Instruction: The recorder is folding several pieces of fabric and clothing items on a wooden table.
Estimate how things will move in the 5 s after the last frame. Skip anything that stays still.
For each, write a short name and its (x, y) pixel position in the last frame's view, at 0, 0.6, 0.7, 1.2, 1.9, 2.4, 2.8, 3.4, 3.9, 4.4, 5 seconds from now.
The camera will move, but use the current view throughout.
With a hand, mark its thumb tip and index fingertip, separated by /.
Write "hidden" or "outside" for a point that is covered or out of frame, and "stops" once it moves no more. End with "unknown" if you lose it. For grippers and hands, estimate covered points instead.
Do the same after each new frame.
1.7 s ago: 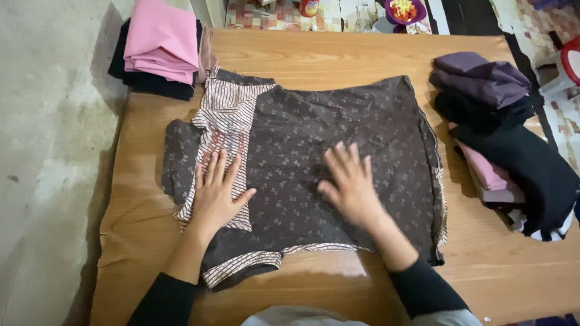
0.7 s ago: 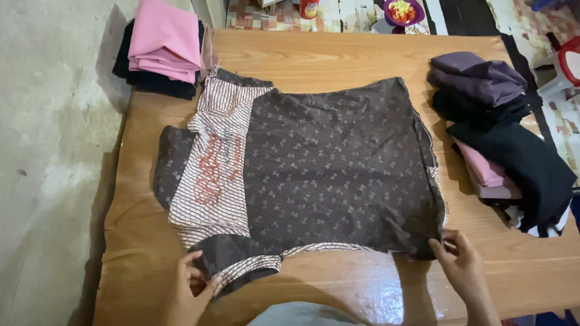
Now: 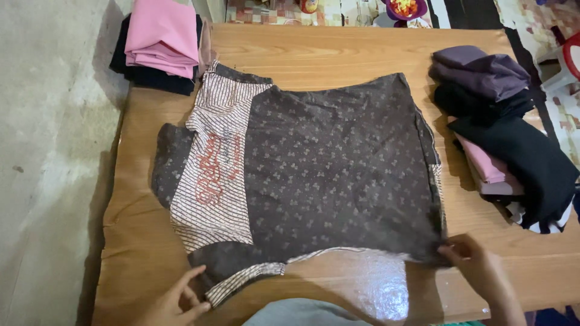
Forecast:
left hand: (205, 301)/(199, 265) (291, 187)/(279, 160) (291, 189)/(278, 161) (292, 189)/(278, 162) (293, 190)/(278, 162) (292, 189)/(278, 161) (292, 188)/(278, 160) (300, 168)/(290, 137) (303, 166)/(288, 137) (298, 166)/(288, 138) (256, 165)/(243, 135)
right hand: (447, 241)/(454, 238) (282, 197)/(289, 170) (284, 199)/(294, 170) (396, 169)/(414, 149) (426, 174)/(433, 167) (428, 158)/(442, 153) (432, 159)/(445, 156) (285, 172)/(288, 144) (371, 142)/(379, 120) (292, 163)/(297, 137) (292, 165)/(297, 139)

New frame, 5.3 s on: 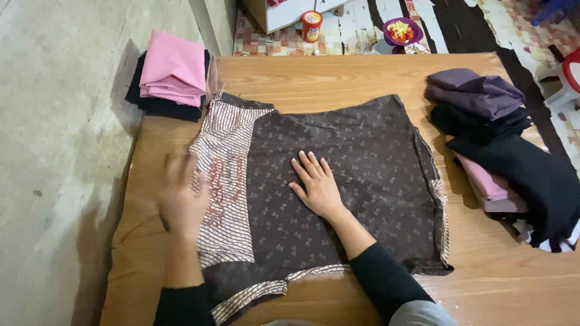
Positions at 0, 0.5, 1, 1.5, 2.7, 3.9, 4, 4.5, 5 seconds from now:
left hand: (207, 175)/(196, 154) (155, 204)/(150, 212) (191, 226)/(194, 225) (125, 210)/(125, 208) (166, 210)/(132, 187) (187, 176)/(181, 174) (183, 173)/(181, 168) (161, 171)/(148, 156) (164, 161)/(153, 160)

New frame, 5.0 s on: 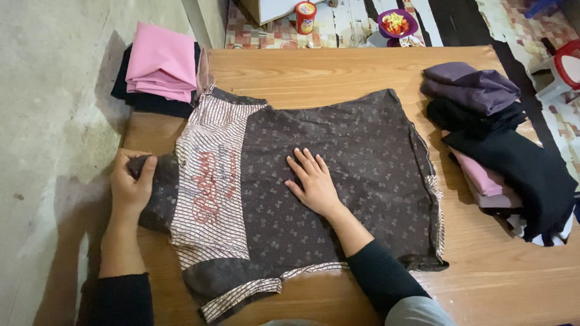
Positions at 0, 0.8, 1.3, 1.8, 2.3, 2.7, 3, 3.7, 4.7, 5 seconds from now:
left hand: (154, 159)/(143, 157) (155, 184)/(131, 174) (232, 193)/(204, 167) (289, 259)/(264, 220) (285, 263)/(256, 225) (266, 243)/(238, 207) (278, 231)/(270, 203) (233, 243)/(207, 211) (214, 285)/(184, 252) (221, 300)/(196, 263)
right hand: (286, 182)/(289, 157) (287, 182)/(289, 157) (286, 183)/(288, 158) (283, 196)/(288, 165) (364, 230)/(377, 198) (357, 222)/(376, 187) (276, 245)/(281, 204) (392, 211)/(414, 187) (404, 247)/(423, 218) (409, 258)/(412, 234)

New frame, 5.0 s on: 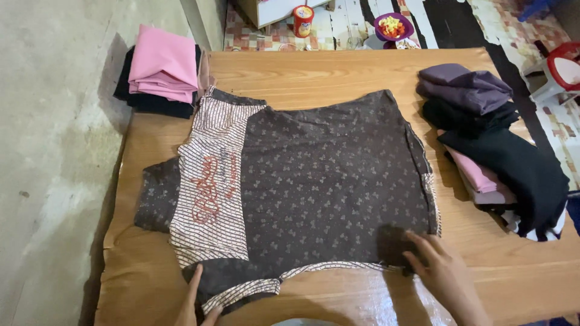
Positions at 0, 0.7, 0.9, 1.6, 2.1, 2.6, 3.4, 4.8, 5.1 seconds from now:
left hand: (220, 301)/(195, 264) (192, 260)/(186, 236) (196, 249)/(190, 230) (176, 229)/(142, 223) (162, 225)/(131, 214) (170, 222)/(113, 203) (248, 228)/(222, 194) (291, 214)/(271, 182) (291, 213)/(271, 182)
right hand: (405, 257)/(408, 234) (367, 249)/(371, 231) (305, 259)/(299, 238) (237, 311)/(222, 303) (240, 324)/(235, 316) outside/(211, 321) (287, 240)/(290, 203) (329, 193)/(335, 161) (381, 166)/(396, 144)

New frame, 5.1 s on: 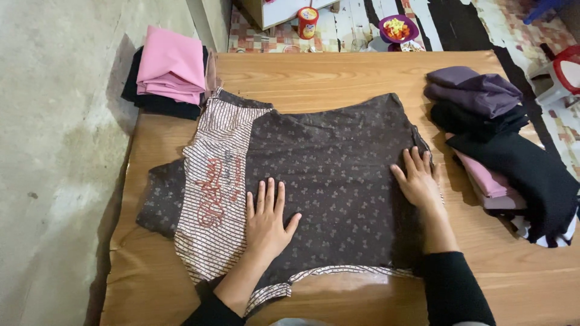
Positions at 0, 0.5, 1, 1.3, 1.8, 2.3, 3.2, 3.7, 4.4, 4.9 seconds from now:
left hand: (299, 214)/(279, 183) (277, 210)/(271, 183) (279, 167)/(274, 143) (287, 167)/(273, 142) (289, 165)/(274, 141) (288, 170)/(273, 141) (291, 168)/(272, 142) (275, 163)/(255, 139) (291, 215)/(275, 182) (292, 220)/(274, 181)
right hand: (389, 167)/(404, 145) (271, 207)/(272, 177) (271, 171)/(275, 143) (274, 170)/(279, 144) (390, 136)/(406, 118) (279, 166)/(282, 141) (333, 156)/(350, 126) (288, 182)/(293, 157) (288, 183)/(292, 156) (311, 195)/(318, 162)

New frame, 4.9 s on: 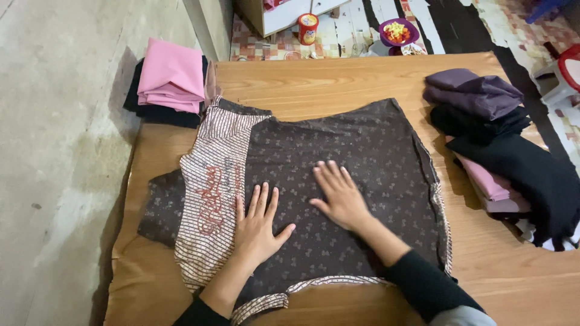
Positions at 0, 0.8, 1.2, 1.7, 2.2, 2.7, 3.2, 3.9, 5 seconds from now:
left hand: (293, 226)/(273, 188) (293, 229)/(276, 188) (295, 228)/(274, 188) (295, 227)/(273, 187) (293, 228)/(274, 187) (291, 228)/(274, 188) (291, 228)/(275, 189) (214, 263)/(209, 236) (198, 304)/(196, 296)
right hand: (311, 201)/(318, 168) (280, 222)/(287, 184) (291, 227)/(297, 190) (388, 211)/(406, 180) (281, 225)/(295, 184) (281, 221)/(291, 187) (282, 222)/(291, 187) (408, 227)/(427, 200) (449, 270)/(447, 253)

